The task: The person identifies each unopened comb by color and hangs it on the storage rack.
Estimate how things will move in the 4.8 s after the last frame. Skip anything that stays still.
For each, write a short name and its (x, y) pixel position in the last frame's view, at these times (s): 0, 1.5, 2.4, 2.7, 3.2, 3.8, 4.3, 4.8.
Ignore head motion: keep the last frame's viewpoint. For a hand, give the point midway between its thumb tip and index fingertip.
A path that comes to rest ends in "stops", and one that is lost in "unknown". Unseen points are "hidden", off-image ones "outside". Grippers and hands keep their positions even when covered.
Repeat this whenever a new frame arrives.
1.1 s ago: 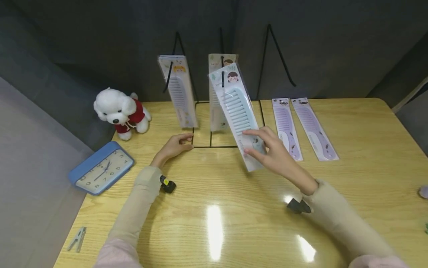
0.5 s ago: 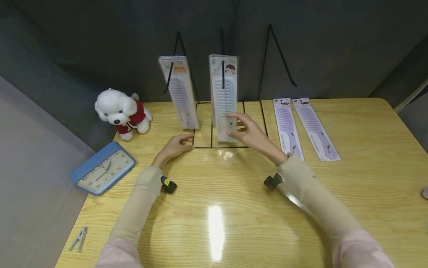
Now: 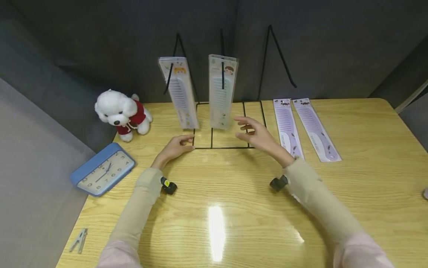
packaged purple comb: (316, 129) (315, 129) (329, 134) (329, 134) (303, 140) (290, 125) (277, 96) (269, 89)
right hand: (241, 126) (319, 142) (327, 150) (322, 158) (304, 171) (293, 151) (281, 120) (280, 118)

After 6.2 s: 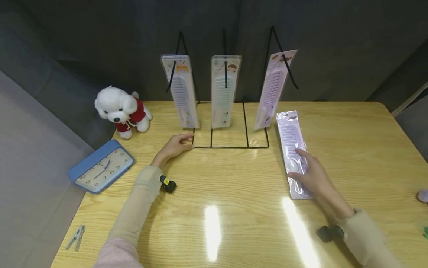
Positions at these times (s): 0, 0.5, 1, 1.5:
packaged purple comb: (294, 154) (317, 133) (296, 141) hidden
right hand: (297, 160) (308, 154) (296, 162) unknown

